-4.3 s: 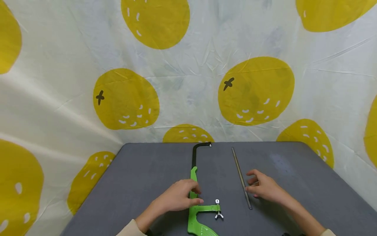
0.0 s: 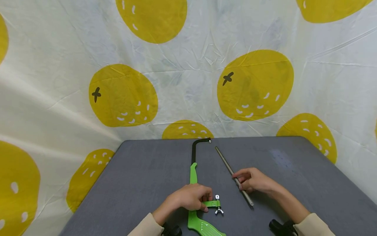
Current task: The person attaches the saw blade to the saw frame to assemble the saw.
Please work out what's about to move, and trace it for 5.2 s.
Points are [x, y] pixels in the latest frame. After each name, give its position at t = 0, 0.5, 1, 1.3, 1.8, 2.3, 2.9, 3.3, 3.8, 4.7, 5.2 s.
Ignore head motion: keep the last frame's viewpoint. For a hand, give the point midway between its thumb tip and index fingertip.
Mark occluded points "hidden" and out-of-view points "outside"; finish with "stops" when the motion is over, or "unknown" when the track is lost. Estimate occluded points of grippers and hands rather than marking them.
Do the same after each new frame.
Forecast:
thin metal saw blade: [234, 176] [231, 172] [225, 167] [222, 165] [219, 166] [219, 165] [218, 165] [215, 167] stops
right hand: [240, 183] [236, 179] [231, 174] [228, 172] [225, 172] [225, 173] [223, 175] [220, 182] [218, 186] [220, 187] [220, 183]

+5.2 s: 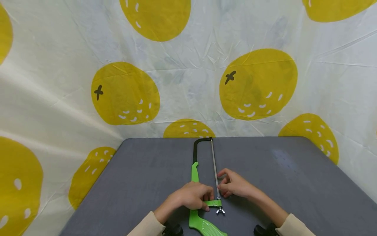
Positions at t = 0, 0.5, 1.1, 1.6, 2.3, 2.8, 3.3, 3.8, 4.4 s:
right hand: [222, 184] [227, 196] [227, 213] [229, 214] [229, 218] stops

